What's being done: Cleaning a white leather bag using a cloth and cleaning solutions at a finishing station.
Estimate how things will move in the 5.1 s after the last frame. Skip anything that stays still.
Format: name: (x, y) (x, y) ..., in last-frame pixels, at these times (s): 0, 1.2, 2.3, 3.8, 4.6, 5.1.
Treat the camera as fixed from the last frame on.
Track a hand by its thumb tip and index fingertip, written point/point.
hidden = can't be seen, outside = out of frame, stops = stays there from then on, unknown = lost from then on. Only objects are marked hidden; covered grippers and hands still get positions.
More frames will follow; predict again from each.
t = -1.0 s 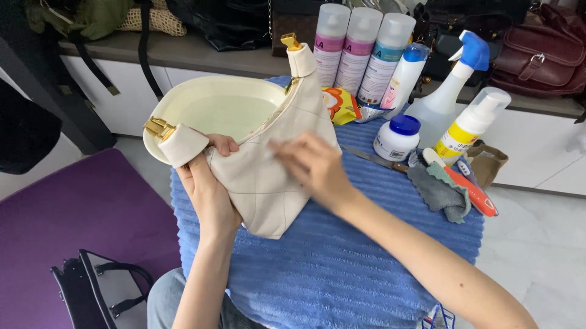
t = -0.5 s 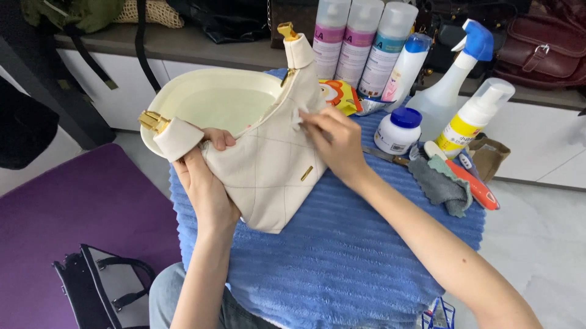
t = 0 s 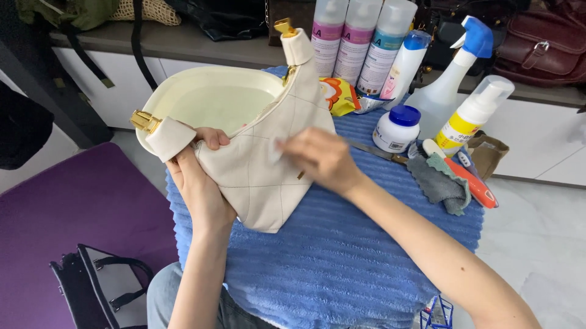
small white wipe: (277, 151) (294, 136) (266, 179) (296, 118) (268, 205) (248, 271)
right hand: (279, 148)/(276, 149) (291, 139)/(294, 141) (267, 172)/(271, 177) (297, 124)/(299, 127) (315, 142)/(313, 142) (264, 259)/(259, 263)

